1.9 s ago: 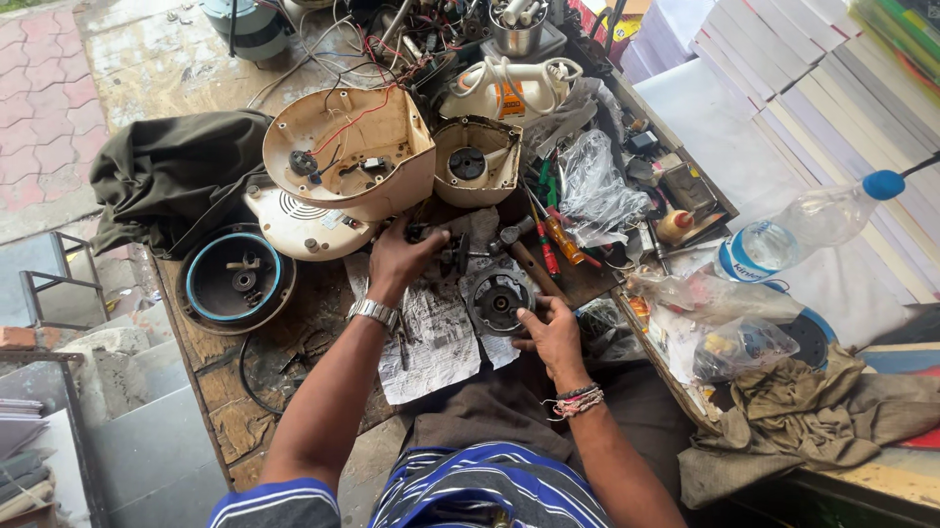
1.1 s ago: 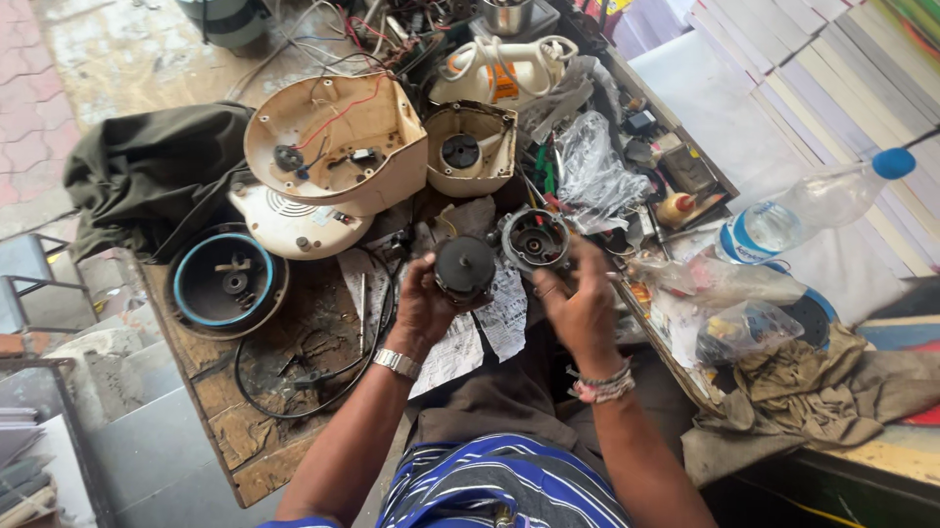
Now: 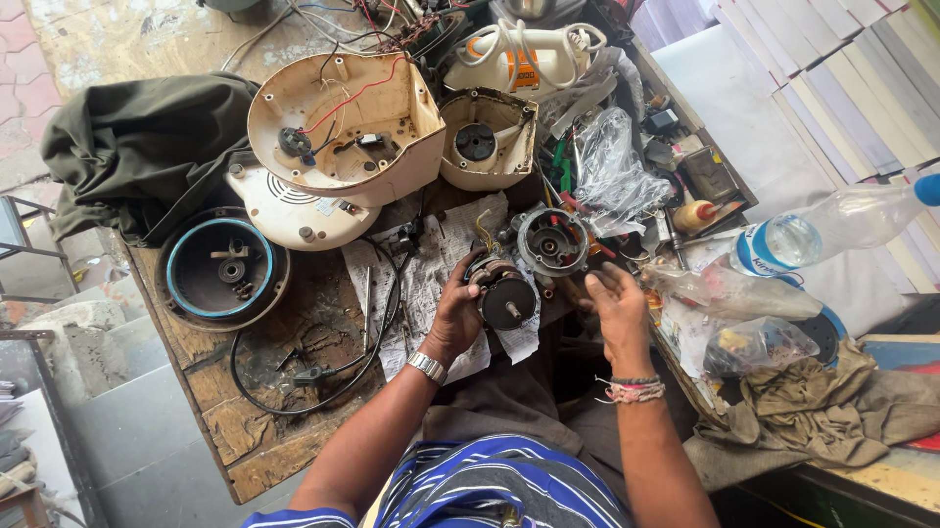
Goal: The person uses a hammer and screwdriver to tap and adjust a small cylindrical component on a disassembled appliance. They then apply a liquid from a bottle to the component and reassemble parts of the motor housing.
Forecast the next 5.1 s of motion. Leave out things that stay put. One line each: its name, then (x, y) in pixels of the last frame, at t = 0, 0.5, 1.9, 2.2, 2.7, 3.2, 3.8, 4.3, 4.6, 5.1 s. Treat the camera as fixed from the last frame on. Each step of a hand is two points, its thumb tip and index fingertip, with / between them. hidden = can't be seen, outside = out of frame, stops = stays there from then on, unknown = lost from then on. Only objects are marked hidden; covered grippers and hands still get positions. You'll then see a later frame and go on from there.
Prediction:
electric motor with black fan and wires: (501, 295) (507, 293) (501, 287) (492, 286) (493, 282) (480, 283) (477, 286) (483, 286) stops
round grey metal motor end cover: (552, 243) (552, 243) (552, 243) (552, 243) (541, 239) (509, 286) (501, 293) (500, 289) stops
left hand: (474, 290)/(484, 249) (478, 290)/(483, 246) (472, 280)/(480, 246) (461, 277)/(470, 246) (462, 272)/(472, 244) (457, 270)/(477, 241) (460, 272)/(474, 244) (462, 273)/(475, 243) (466, 273)/(478, 242) (454, 267)/(475, 244)
right hand: (590, 277)/(601, 262) (508, 335)/(548, 259) (474, 320)/(532, 270) (561, 277)/(587, 254) (557, 254)/(566, 244) (541, 294)/(545, 291) (544, 291)/(538, 286) (485, 333)/(532, 251) (487, 331)/(530, 256) (484, 330)/(525, 256)

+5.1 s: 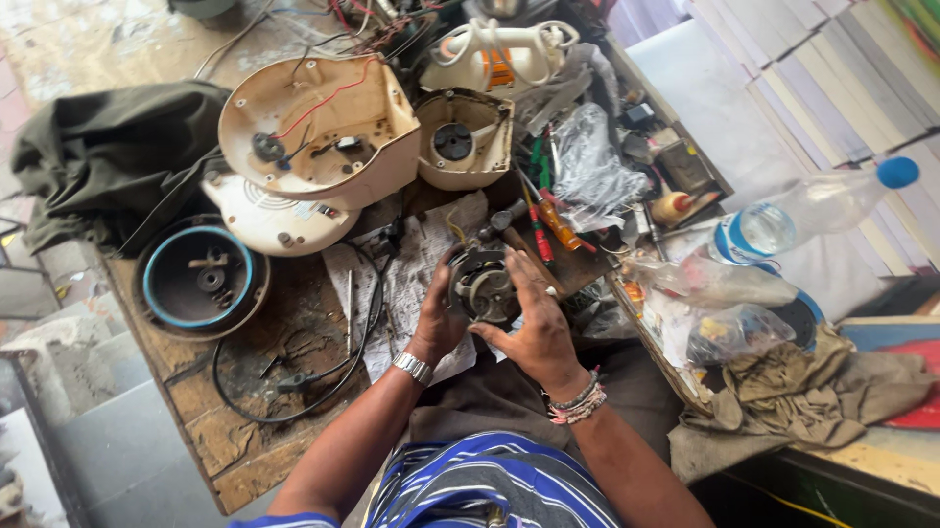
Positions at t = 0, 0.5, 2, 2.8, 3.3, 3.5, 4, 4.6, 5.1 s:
electric motor with black fan and wires: (474, 282) (476, 272) (469, 255) (473, 252) (475, 256) (478, 253) (492, 258) (475, 257) (476, 255)
round grey metal motor end cover: (486, 286) (489, 276) (474, 235) (478, 237) (483, 244) (487, 240) (501, 246) (484, 244) (484, 242)
ball-peen hammer with wooden handle: (523, 249) (523, 249) (523, 249) (523, 249) (523, 249) (523, 249) (523, 249) (523, 249) (543, 248)
left hand: (441, 269)/(462, 245) (444, 282)/(464, 238) (416, 244)/(399, 233) (496, 274)/(459, 209) (493, 264)/(460, 215) (496, 262)/(463, 216) (515, 271)/(485, 220) (491, 263)/(461, 217) (495, 264)/(461, 216)
right hand: (472, 331)/(511, 256) (467, 316)/(511, 239) (456, 270)/(496, 201) (457, 272)/(493, 205) (531, 259)/(548, 236) (537, 276)/(542, 250) (533, 297)/(525, 277) (581, 259)/(591, 248) (536, 286)/(545, 261)

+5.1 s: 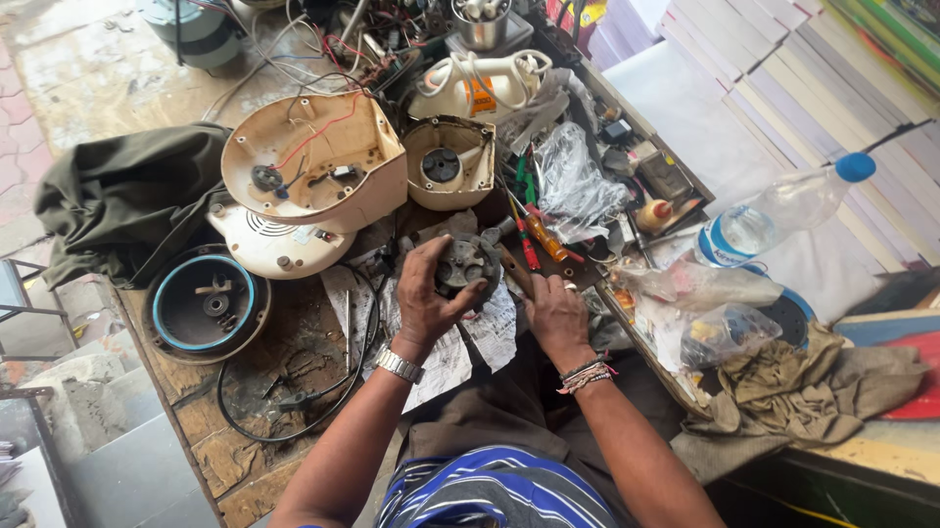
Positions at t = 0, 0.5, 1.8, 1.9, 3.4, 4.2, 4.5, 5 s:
ball-peen hammer with wooden handle: (513, 264) (479, 255) hidden hidden hidden hidden hidden hidden
left hand: (482, 282)/(446, 238) (484, 281)/(450, 236) (485, 284)/(449, 238) (486, 285)/(451, 239) (481, 281)/(450, 237) (496, 290)/(464, 243) (495, 289)/(463, 243) (492, 291)/(456, 243)
right hand: (528, 302)/(535, 277) (538, 257)/(549, 230) (535, 310)/(537, 266) (536, 310)/(538, 268) (537, 313)/(539, 272) (527, 319)/(530, 279) (522, 317)/(525, 278) (528, 315)/(533, 274)

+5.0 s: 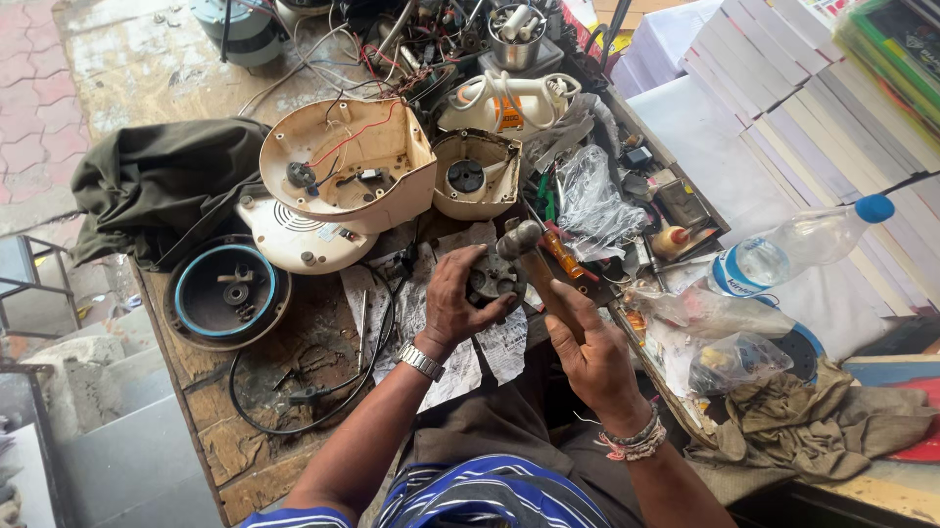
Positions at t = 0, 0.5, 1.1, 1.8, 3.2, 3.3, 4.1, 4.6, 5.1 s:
electric motor with black fan and wires: (489, 289) (482, 287) (484, 289) (491, 287) (488, 286) (488, 285) (492, 286) (470, 276) (471, 266)
round grey metal motor end cover: (495, 277) (489, 274) (490, 277) (497, 274) (491, 270) (492, 269) (499, 269) (460, 252) (466, 243)
ball-peen hammer with wooden handle: (539, 279) (525, 303) (552, 283) (559, 267) (559, 289) (568, 291) (546, 369) (585, 374) (585, 374)
left hand: (512, 299)/(481, 249) (512, 296)/(439, 229) (513, 299)/(437, 231) (512, 298)/(440, 231) (496, 299)/(448, 224) (498, 300)/(452, 227) (497, 300)/(490, 240) (459, 273)/(454, 231) (480, 263)/(447, 226)
right hand: (548, 323)/(557, 284) (537, 355)/(538, 311) (546, 322)/(551, 283) (558, 313)/(569, 274) (583, 351)/(591, 305) (589, 346)/(599, 301) (557, 393)/(545, 367) (470, 310)/(513, 247) (448, 292)/(490, 251)

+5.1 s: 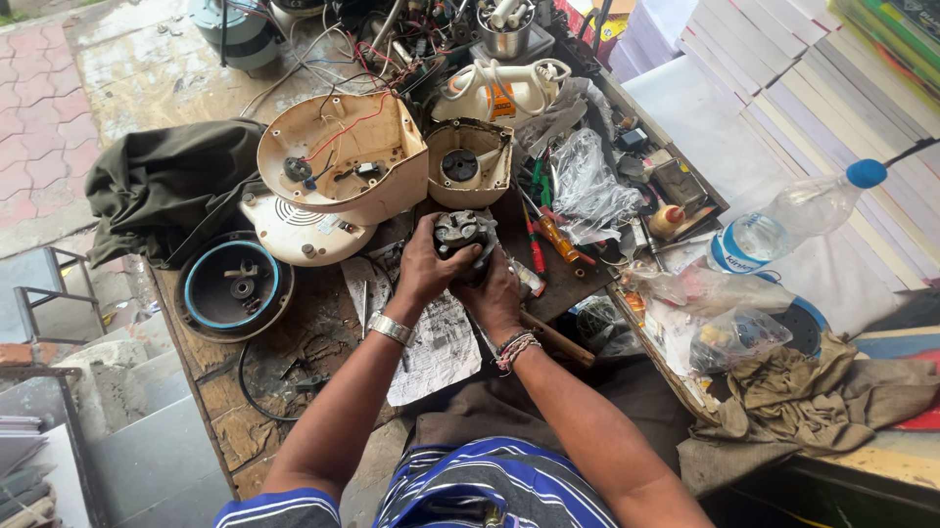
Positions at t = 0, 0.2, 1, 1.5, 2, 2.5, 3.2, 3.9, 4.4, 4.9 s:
electric motor with black fan and wires: (467, 254) (465, 253) (472, 254) (482, 265) (489, 272) (492, 274) (489, 276) (490, 263) (493, 268) (488, 273)
round grey metal motor end cover: (461, 232) (459, 232) (469, 236) (483, 250) (492, 257) (497, 261) (495, 261) (492, 247) (494, 252) (509, 268)
ball-peen hammer with wooden handle: (551, 334) (551, 334) (527, 310) (523, 220) (518, 233) (501, 232) (512, 280) (572, 262) (560, 315) hidden
left hand: (476, 250)/(443, 216) (477, 253)/(448, 213) (493, 277)/(449, 212) (499, 288)/(461, 221) (506, 298)/(460, 218) (512, 305)/(442, 219) (516, 298)/(448, 210) (507, 297)/(446, 208) (503, 298)/(447, 210) (480, 315)/(419, 250)
right hand: (446, 280)/(486, 239) (448, 281)/(489, 242) (551, 338)/(556, 307) (553, 261)/(561, 213) (541, 270)/(543, 228) (522, 263)/(521, 222) (524, 317)/(520, 273) (574, 293)/(580, 256) (549, 332)/(560, 296) (481, 286)/(497, 230)

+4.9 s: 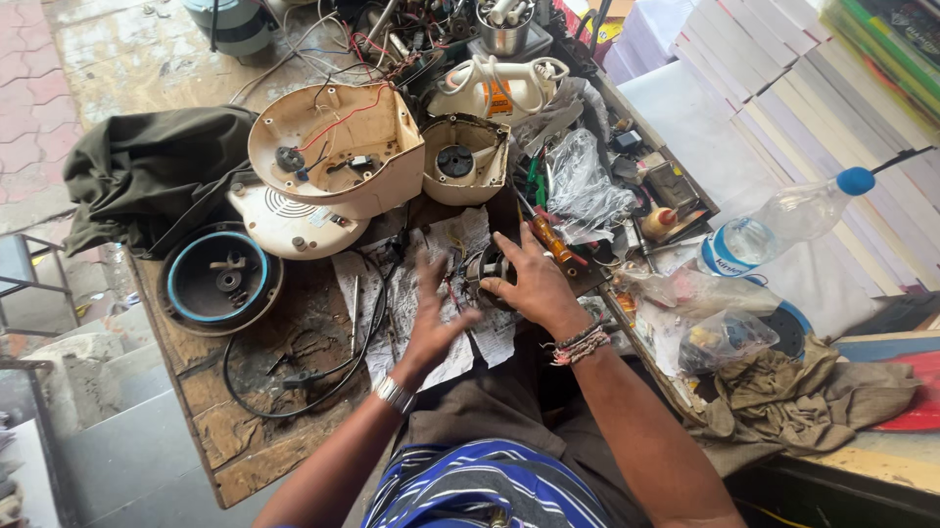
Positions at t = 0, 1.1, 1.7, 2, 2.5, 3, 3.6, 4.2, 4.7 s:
round grey metal motor end cover: (510, 268) (519, 316) (524, 310) (531, 311) (530, 309) (532, 310) (538, 296) (535, 281) (541, 287)
left hand: (481, 316)/(420, 248) (479, 281)/(468, 273) (495, 276)/(483, 244) (499, 281)/(485, 241) (505, 293)/(486, 243) (505, 292)/(482, 239) (514, 301)/(481, 234) (506, 295)/(464, 234) (511, 303)/(474, 238)
right hand: (481, 286)/(499, 230) (489, 343)/(549, 271) (486, 335)/(549, 264) (489, 339)/(553, 259) (489, 329)/(553, 262) (489, 330)/(554, 257) (488, 329)/(558, 243) (538, 323)/(578, 247) (532, 312)/(571, 245)

